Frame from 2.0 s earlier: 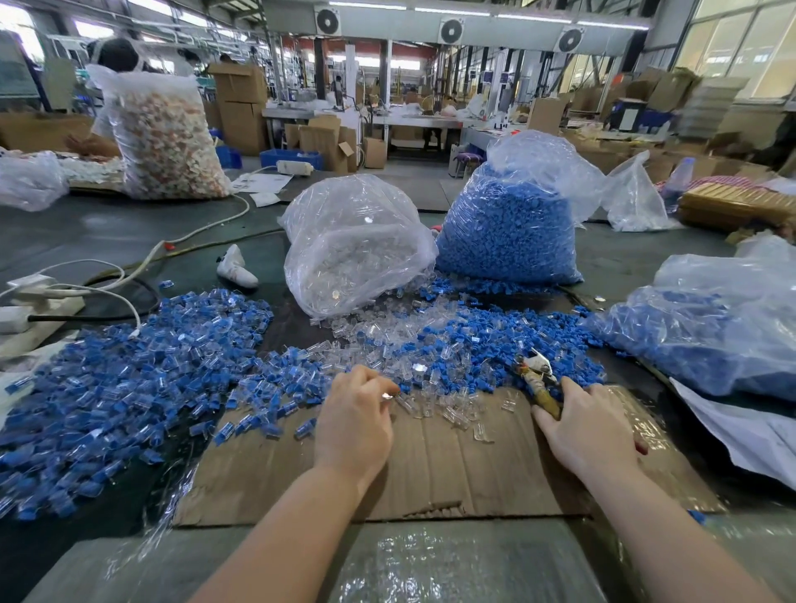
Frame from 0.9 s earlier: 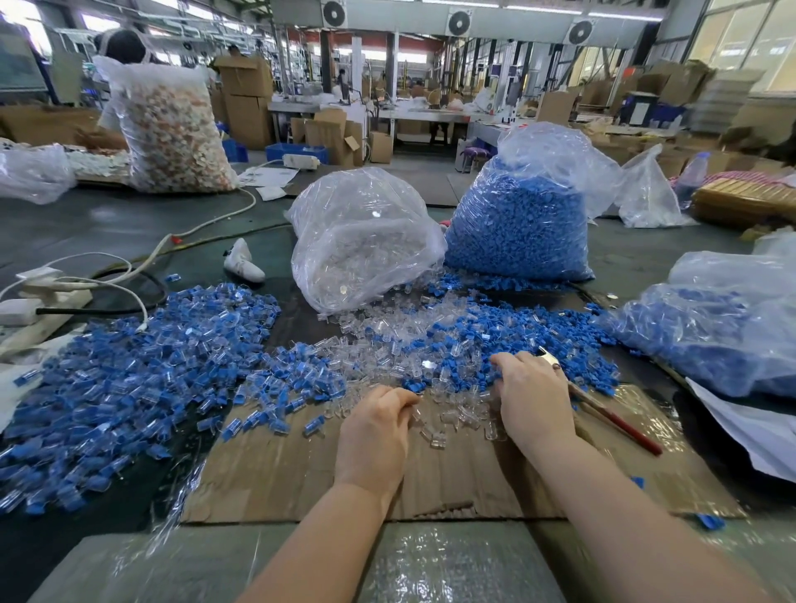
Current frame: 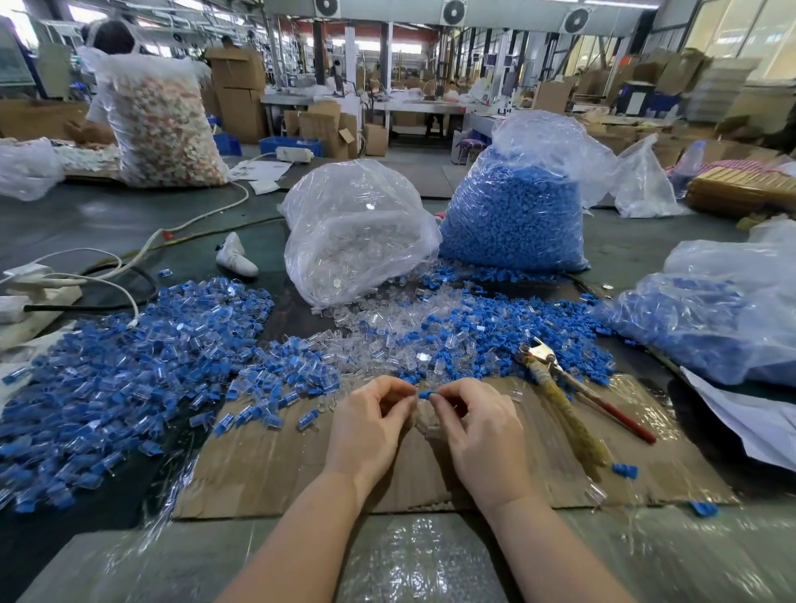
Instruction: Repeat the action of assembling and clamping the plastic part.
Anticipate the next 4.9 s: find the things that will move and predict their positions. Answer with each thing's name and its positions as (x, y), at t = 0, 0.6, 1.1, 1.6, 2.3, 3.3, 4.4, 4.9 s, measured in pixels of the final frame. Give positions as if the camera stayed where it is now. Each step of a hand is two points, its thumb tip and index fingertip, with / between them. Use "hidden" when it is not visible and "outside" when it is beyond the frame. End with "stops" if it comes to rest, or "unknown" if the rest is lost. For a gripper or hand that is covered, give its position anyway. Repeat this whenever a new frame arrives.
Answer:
pliers with one red and one yellow-wrapped handle: (570, 399) (570, 399) (570, 399) (570, 399) (496, 384) (466, 429) (540, 391) (541, 390)
small blue plastic insert: (424, 394) (421, 399) (424, 403) (420, 404) (407, 379) (406, 375) hidden hidden
small clear plastic housing: (413, 395) (412, 398) (416, 401) (415, 400) (402, 377) (400, 374) hidden hidden
left hand: (414, 398)/(422, 390) (411, 397)/(420, 391) (416, 399)/(421, 394) (417, 402)/(419, 398) (406, 385)/(408, 378) (401, 376)/(401, 373) (340, 365)/(346, 356) (454, 422)/(450, 399)
right hand: (431, 397)/(435, 403) (419, 409)/(429, 406) (414, 408)/(418, 395) (516, 369)/(541, 349) (479, 383)/(497, 401) (465, 446)/(459, 440) (510, 389)/(537, 362) (508, 386)/(547, 354)

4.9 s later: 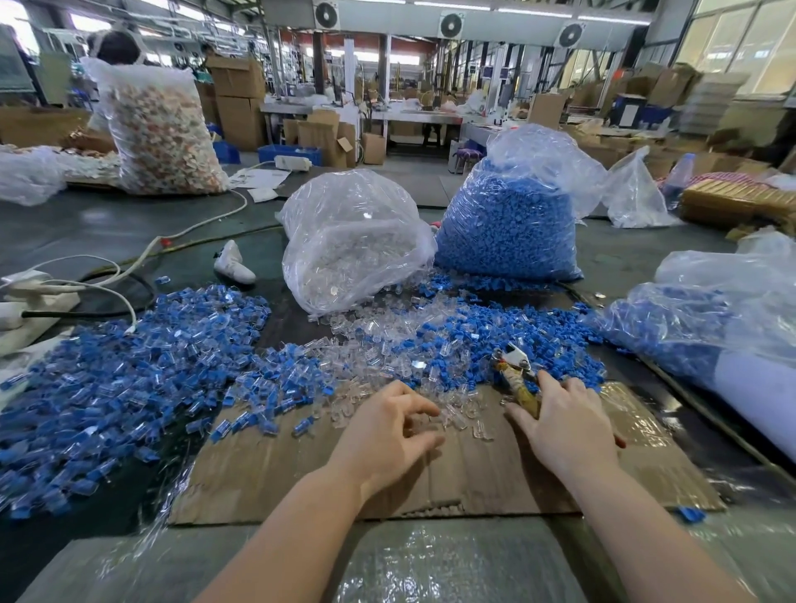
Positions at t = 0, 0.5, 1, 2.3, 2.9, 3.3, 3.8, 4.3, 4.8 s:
pliers with one red and one yellow-wrapped handle: (530, 398) (535, 396) (535, 396) (535, 396) (535, 396) (535, 396) (535, 396) (525, 390) (462, 415)
small blue plastic insert: hidden hidden hidden (423, 405) (422, 406) (423, 407) (417, 406) (416, 404) (406, 380)
small clear plastic housing: hidden hidden hidden (414, 404) (414, 403) (415, 404) (412, 403) (411, 400) (401, 380)
left hand: (447, 429)/(444, 407) (413, 403)/(418, 399) (418, 403)/(423, 400) (417, 407)/(423, 400) (415, 403)/(423, 394) (414, 403)/(424, 395) (412, 405)/(418, 400) (410, 404)/(416, 397) (401, 382)/(403, 374)
right hand: (502, 394)/(540, 362) (472, 375)/(471, 357) (437, 364)/(437, 359) (429, 414)/(427, 408) (423, 415)/(415, 391) (418, 408)/(414, 393) (461, 385)/(471, 365) (517, 395)/(546, 390) (454, 434)/(445, 435)

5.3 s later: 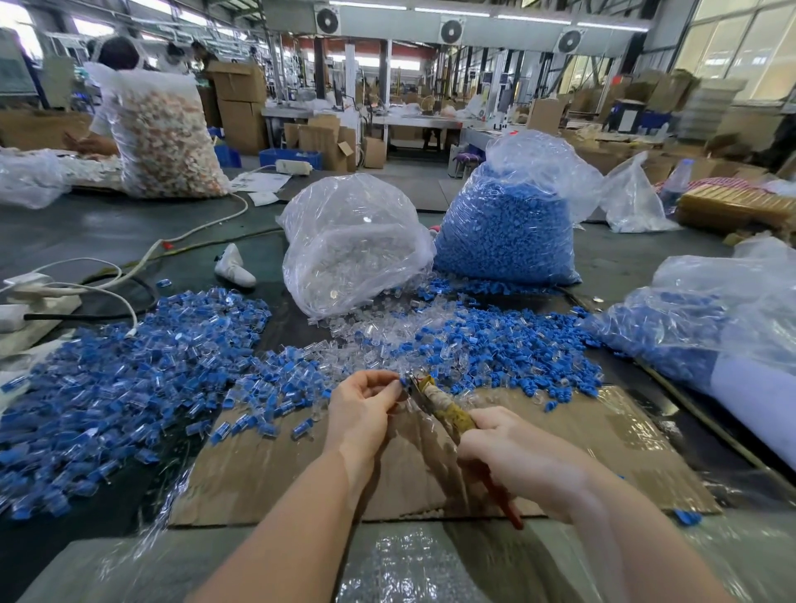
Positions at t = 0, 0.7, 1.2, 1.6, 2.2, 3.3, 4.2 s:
pliers with one red and one yellow-wrapped handle: (458, 429) (471, 434) (476, 429) (474, 415) (507, 388) (540, 397) (540, 397)
small blue plastic insert: (404, 380) (407, 383) (408, 380) hidden hidden (367, 387) (363, 395)
small clear plastic housing: (399, 380) (402, 383) (403, 380) hidden hidden (365, 381) (360, 388)
left hand: (400, 383)/(402, 377) (399, 383)/(402, 377) (401, 385)/(405, 376) (375, 368)/(383, 363) (393, 389)/(400, 383) (369, 381)/(377, 366) (431, 413)/(435, 396)
right hand: (458, 444)/(466, 449) (459, 444)/(467, 446) (463, 436)/(470, 450) (461, 440)/(449, 401) (500, 397)/(511, 358) (472, 374)/(468, 377) (471, 367)/(467, 368)

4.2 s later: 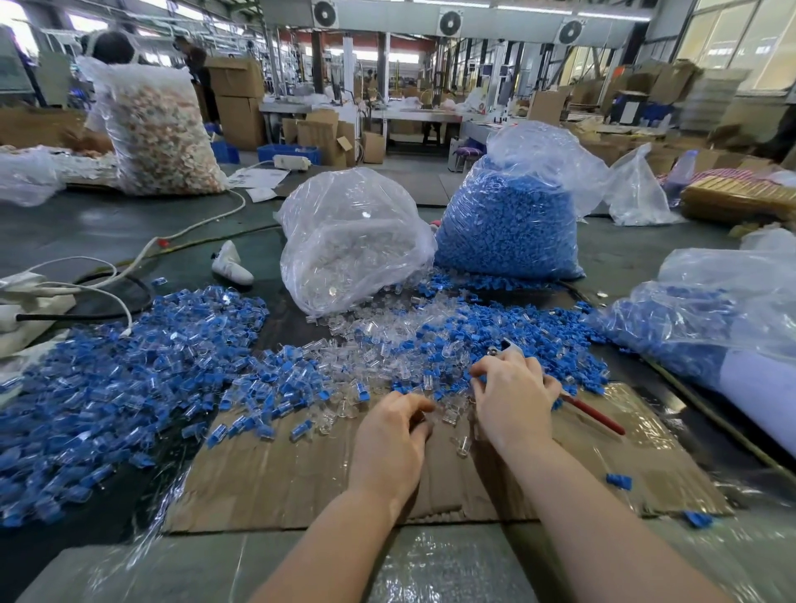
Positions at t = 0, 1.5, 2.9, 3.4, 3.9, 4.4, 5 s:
pliers with one red and one yellow-wrapped handle: (562, 399) (562, 399) (562, 399) (562, 399) (562, 399) (532, 395) (457, 413)
small blue plastic insert: hidden hidden (427, 406) (426, 408) (422, 405) (419, 398) (396, 368)
small clear plastic housing: hidden hidden (418, 405) (418, 404) (417, 401) (414, 394) (391, 368)
left hand: (434, 413)/(438, 395) (421, 401)/(425, 401) (421, 407)/(423, 402) (418, 404)/(423, 399) (416, 402)/(417, 397) (412, 399)/(414, 394) (389, 368)/(391, 368)
right hand: (474, 365)/(470, 366) (460, 362)/(439, 340) (431, 412)/(431, 409) (424, 417)/(419, 400) (482, 379)/(495, 352) (522, 390)/(549, 392) (460, 440)/(461, 431)

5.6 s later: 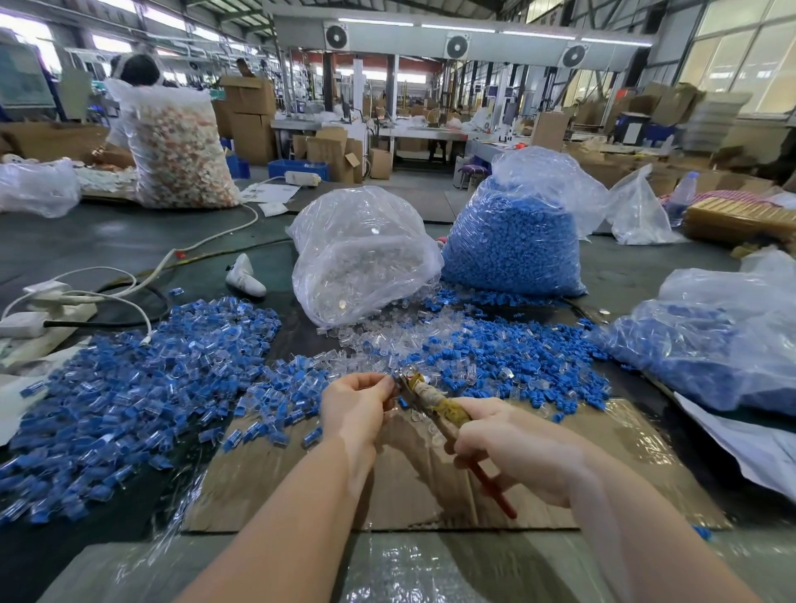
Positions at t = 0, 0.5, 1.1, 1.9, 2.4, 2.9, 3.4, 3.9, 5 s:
pliers with one red and one yellow-wrapped handle: (456, 423) (462, 422) (514, 407) (550, 415) stops
small blue plastic insert: hidden hidden hidden hidden hidden hidden hidden (451, 414) (433, 422)
left hand: (390, 377)/(391, 378) (394, 378)/(395, 377) (328, 370)/(332, 362) (445, 422)/(443, 401) (441, 425)/(436, 405) (428, 416)/(434, 406) (429, 429)/(431, 404) (423, 410)/(430, 408) (425, 420)/(438, 413)
right hand: (459, 447)/(446, 442) (459, 439)/(458, 447) (504, 415)/(519, 378) (494, 390)/(498, 369) (482, 375)/(478, 368) (479, 368)/(477, 374) (458, 415)/(460, 417) (453, 416)/(458, 424) (427, 432)/(428, 415)

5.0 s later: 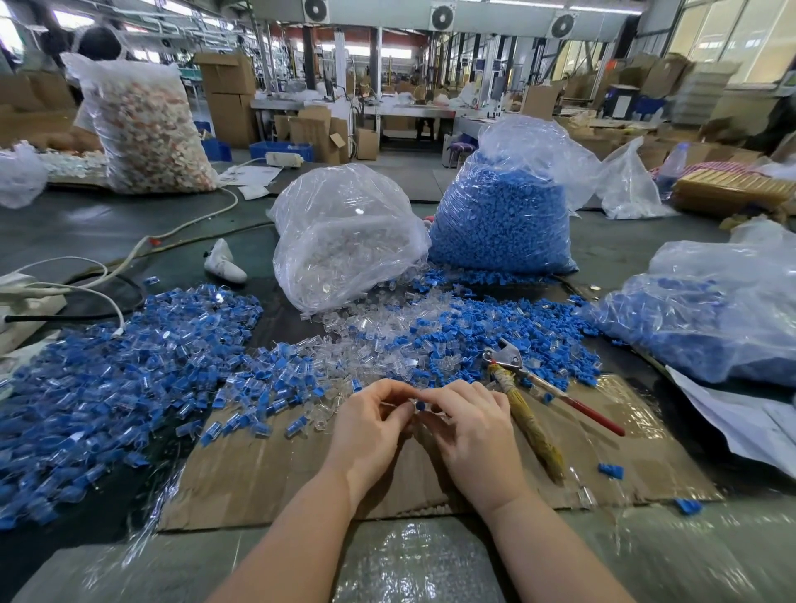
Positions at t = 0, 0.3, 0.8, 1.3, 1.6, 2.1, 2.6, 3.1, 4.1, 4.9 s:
pliers with one red and one yellow-wrapped handle: (539, 400) (539, 400) (526, 398) (514, 371) (473, 389) (453, 411) (454, 408) (459, 404) (525, 397) (546, 398)
small blue plastic insert: (420, 405) (420, 406) (417, 400) (412, 381) (403, 363) (393, 364) (396, 365) (386, 360) hidden hidden
small clear plastic housing: (413, 402) (414, 402) (412, 398) (406, 378) (398, 362) (388, 363) (391, 364) (381, 358) hidden hidden
left hand: (412, 404)/(426, 396) (416, 405)/(422, 397) (410, 403)/(418, 396) (405, 386)/(409, 379) (398, 370)/(401, 359) (386, 369)/(387, 360) (389, 370)/(390, 360) (382, 363)/(382, 358) (413, 387)/(426, 367) (424, 404)/(424, 399)
right hand: (415, 416)/(416, 399) (418, 412)/(420, 397) (511, 404)/(554, 376) (507, 380)/(520, 381) (474, 419)/(474, 413) (454, 434)/(436, 426) (457, 425)/(451, 426) (448, 426)/(421, 395) (507, 399)/(534, 359) (462, 371)/(448, 367)

